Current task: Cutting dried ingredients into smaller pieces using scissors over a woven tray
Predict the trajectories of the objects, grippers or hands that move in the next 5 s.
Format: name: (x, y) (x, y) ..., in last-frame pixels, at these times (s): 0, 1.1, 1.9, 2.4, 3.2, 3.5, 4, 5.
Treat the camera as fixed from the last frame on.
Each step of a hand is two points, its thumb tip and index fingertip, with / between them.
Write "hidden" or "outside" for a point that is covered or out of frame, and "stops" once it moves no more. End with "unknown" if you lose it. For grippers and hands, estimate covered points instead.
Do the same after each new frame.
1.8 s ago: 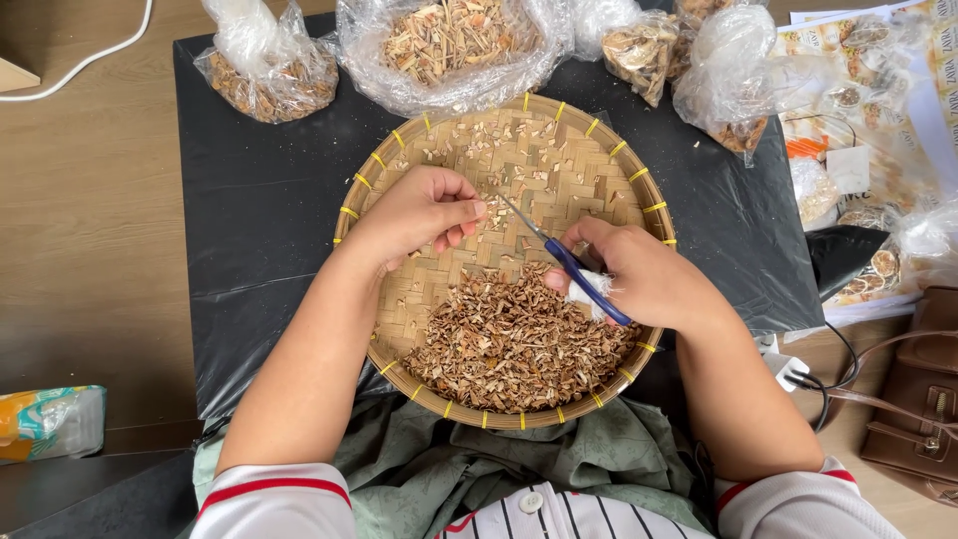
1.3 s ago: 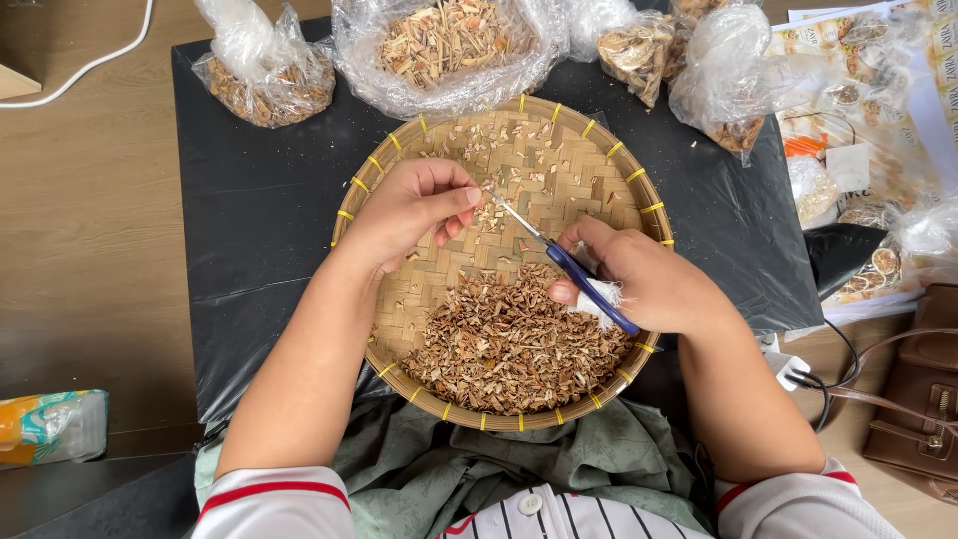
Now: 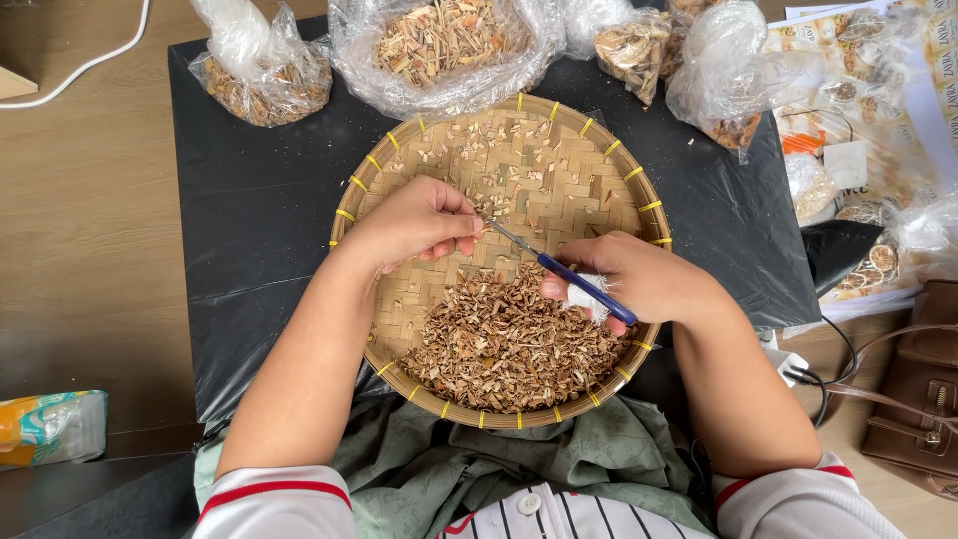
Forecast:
pale dried root slice: (482, 220) (487, 196) (484, 205) (486, 216) (483, 226) (483, 226) (485, 196) (487, 204)
left hand: (473, 227)/(476, 235) (477, 202)/(482, 208) (475, 213)/(480, 218) (474, 223)/(479, 229) (473, 235)/(478, 243) (473, 236)/(478, 244) (475, 207)/(482, 207) (477, 215)/(482, 220)
right hand: (548, 287)/(571, 302) (552, 283)/(557, 277) (546, 287)/(562, 293) (538, 293)/(562, 299) (541, 295)/(571, 310) (543, 293)/(570, 309) (546, 289)/(558, 285) (542, 288)/(558, 291)

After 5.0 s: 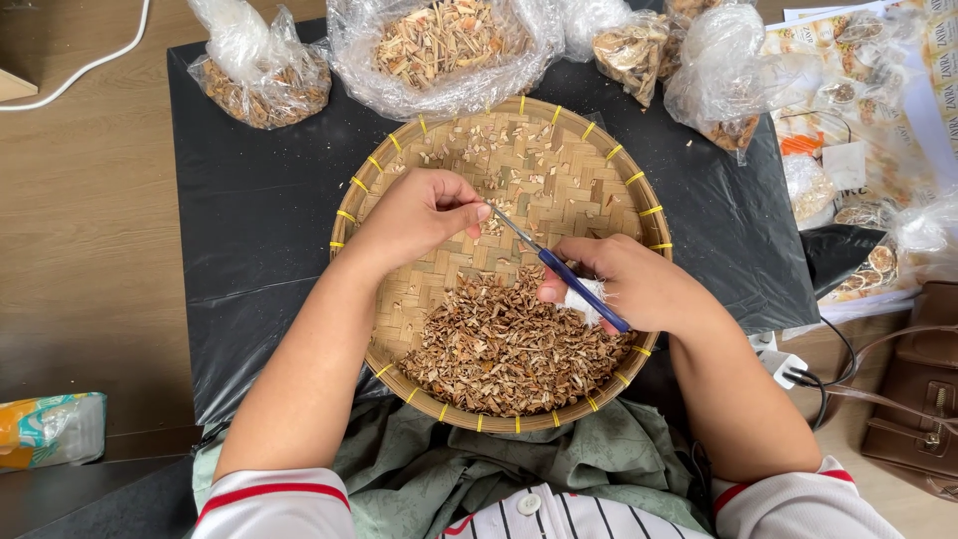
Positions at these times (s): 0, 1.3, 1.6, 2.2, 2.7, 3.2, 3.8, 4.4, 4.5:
blue-handled scissors: (551, 260) (547, 266) (545, 268) (553, 261) (589, 218) (580, 220) stops
left hand: (478, 216)/(482, 221) (483, 238)/(485, 222) (481, 236)/(481, 224) (470, 207)/(466, 196) (465, 174)/(484, 134) (447, 111)/(454, 77) (432, 86)/(438, 82) (426, 64)/(432, 58) (427, 65)/(437, 58)
right hand: (542, 288)/(559, 292) (540, 291)/(564, 299) (543, 300)/(563, 302) (547, 298)/(555, 292) (563, 249)/(585, 176) (574, 245)/(582, 181) (570, 251)/(578, 187) stops

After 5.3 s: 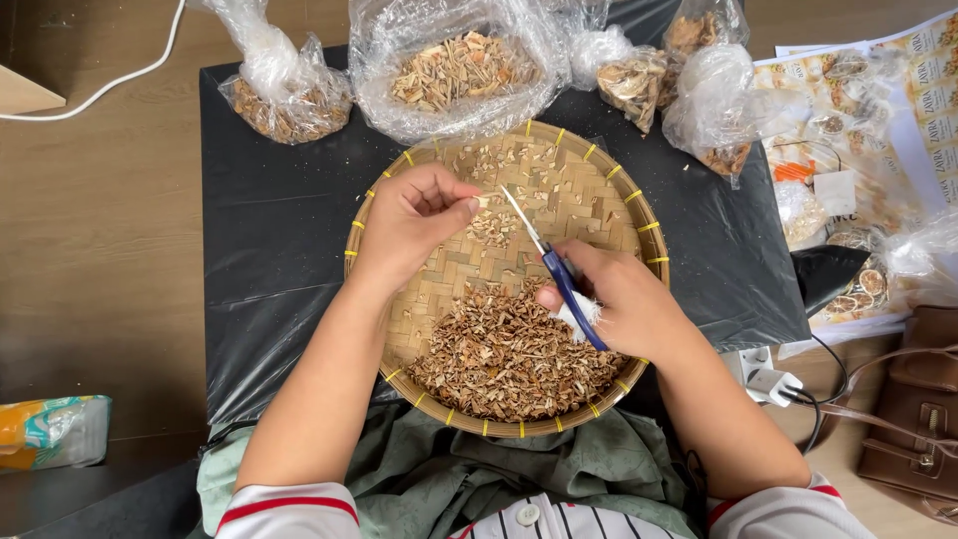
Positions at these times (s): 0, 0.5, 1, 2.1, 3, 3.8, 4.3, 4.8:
pale dried root slice: (486, 196) (483, 204) (485, 211) (486, 218) (486, 223) (486, 221) (481, 214) (480, 215)
left hand: (473, 211)/(477, 195) (468, 219)/(472, 204) (474, 229)/(478, 217) (476, 233)/(475, 224) (477, 238)/(476, 231) (478, 236)/(479, 229) (467, 223)/(472, 209) (466, 225)/(470, 211)
right hand: (537, 292)/(546, 269) (539, 294)/(543, 284) (535, 286)/(551, 308) (542, 287)/(555, 311) stops

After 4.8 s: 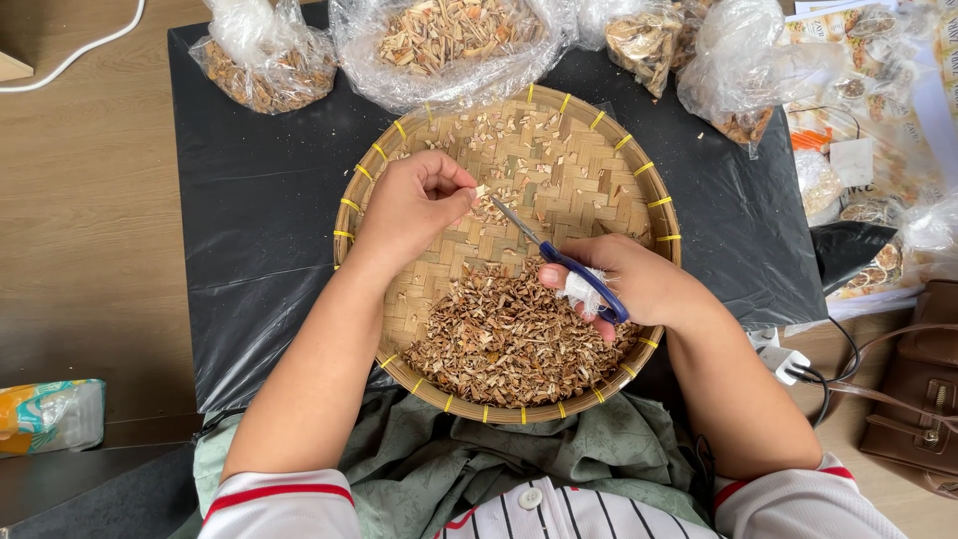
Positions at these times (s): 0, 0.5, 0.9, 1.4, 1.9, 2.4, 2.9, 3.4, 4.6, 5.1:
left hand: (466, 201)/(470, 186) (473, 195)/(473, 183) (479, 204)/(480, 194) (481, 209)/(483, 197) (478, 217)/(480, 204) (477, 206)/(482, 196) (481, 205)/(485, 198) (481, 210)/(478, 187) (471, 198)/(479, 194) (477, 202)/(473, 194)

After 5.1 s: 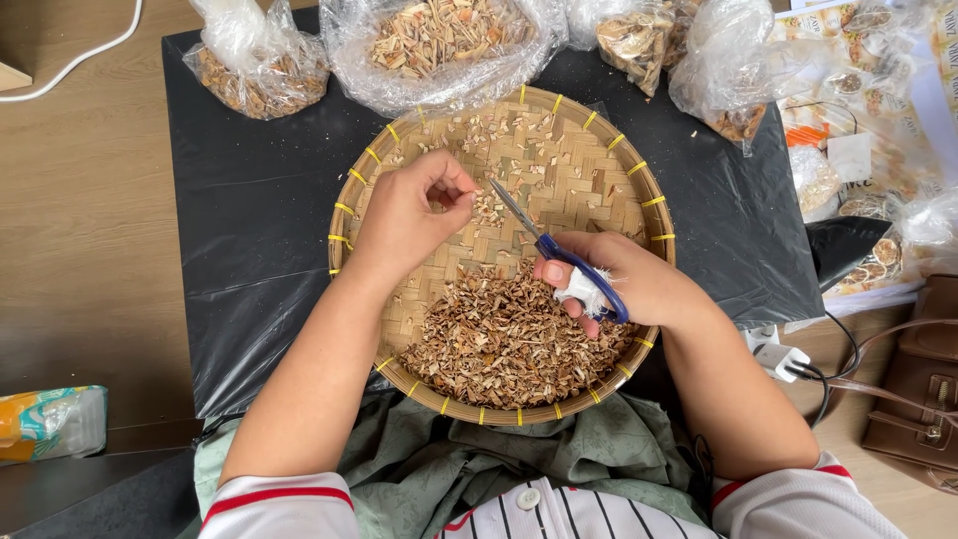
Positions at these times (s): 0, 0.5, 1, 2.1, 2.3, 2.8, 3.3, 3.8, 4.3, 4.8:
blue-handled scissors: (551, 247) (548, 246) (549, 246) (593, 190) (593, 187) (595, 193) (587, 192) (586, 190) stops
pale dried root slice: hidden hidden hidden hidden hidden hidden hidden hidden (426, 52) (428, 92)
left hand: (471, 205)/(467, 197) (469, 209)/(472, 201) (457, 198)/(467, 200) (465, 200)/(457, 180) (435, 124)/(440, 120) (440, 70)/(446, 45) (419, 48)/(431, 25) (421, 43)/(429, 33) (424, 51)/(416, 52) (421, 105)/(416, 96)
right hand: (541, 268)/(551, 287) (539, 274)/(550, 288) (538, 270)/(546, 282) (568, 227)/(577, 156) (572, 226)/(580, 156) (577, 214)/(582, 155) (576, 212)/(579, 154) (572, 219)/(586, 156) (570, 218)/(584, 157) (576, 206)/(587, 143)

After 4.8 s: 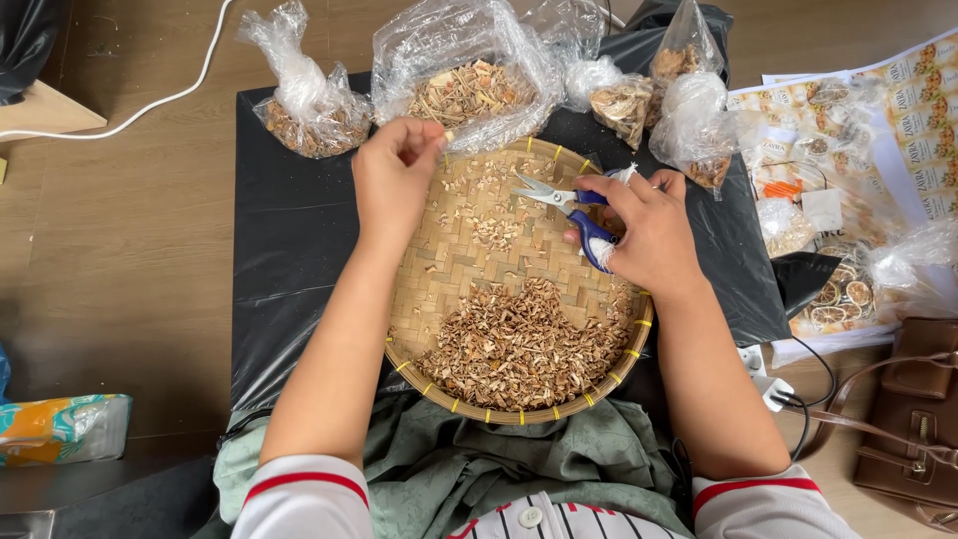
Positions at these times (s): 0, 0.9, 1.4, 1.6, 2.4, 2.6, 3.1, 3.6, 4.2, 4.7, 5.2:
blue-handled scissors: (576, 211) (543, 261) (539, 265) (540, 266) (544, 279) (545, 277) (544, 277) (544, 279) (564, 242) (646, 197) (644, 199)
pale dried root slice: (448, 136) (483, 211) (485, 218) (485, 219) (484, 239) (483, 230) (486, 230) (482, 232) hidden hidden hidden
left hand: (442, 146)/(438, 139) (476, 216)/(454, 205) (476, 227)/(459, 214) (476, 227)/(461, 215) (473, 245)/(468, 231) (473, 234)/(465, 223) (477, 234)/(463, 223) (477, 243)/(468, 231) (472, 233)/(473, 218) (557, 187)/(563, 174) (584, 137)/(568, 148)
right hand: (567, 230)/(576, 178) (520, 288)/(549, 258) (521, 285)/(544, 279) (522, 284)/(546, 284) (530, 302)/(559, 319) (529, 303)/(555, 316) (529, 304)/(552, 310) (530, 304)/(560, 320) (545, 276)/(564, 225) (608, 208)/(663, 161) (608, 208)/(654, 163)

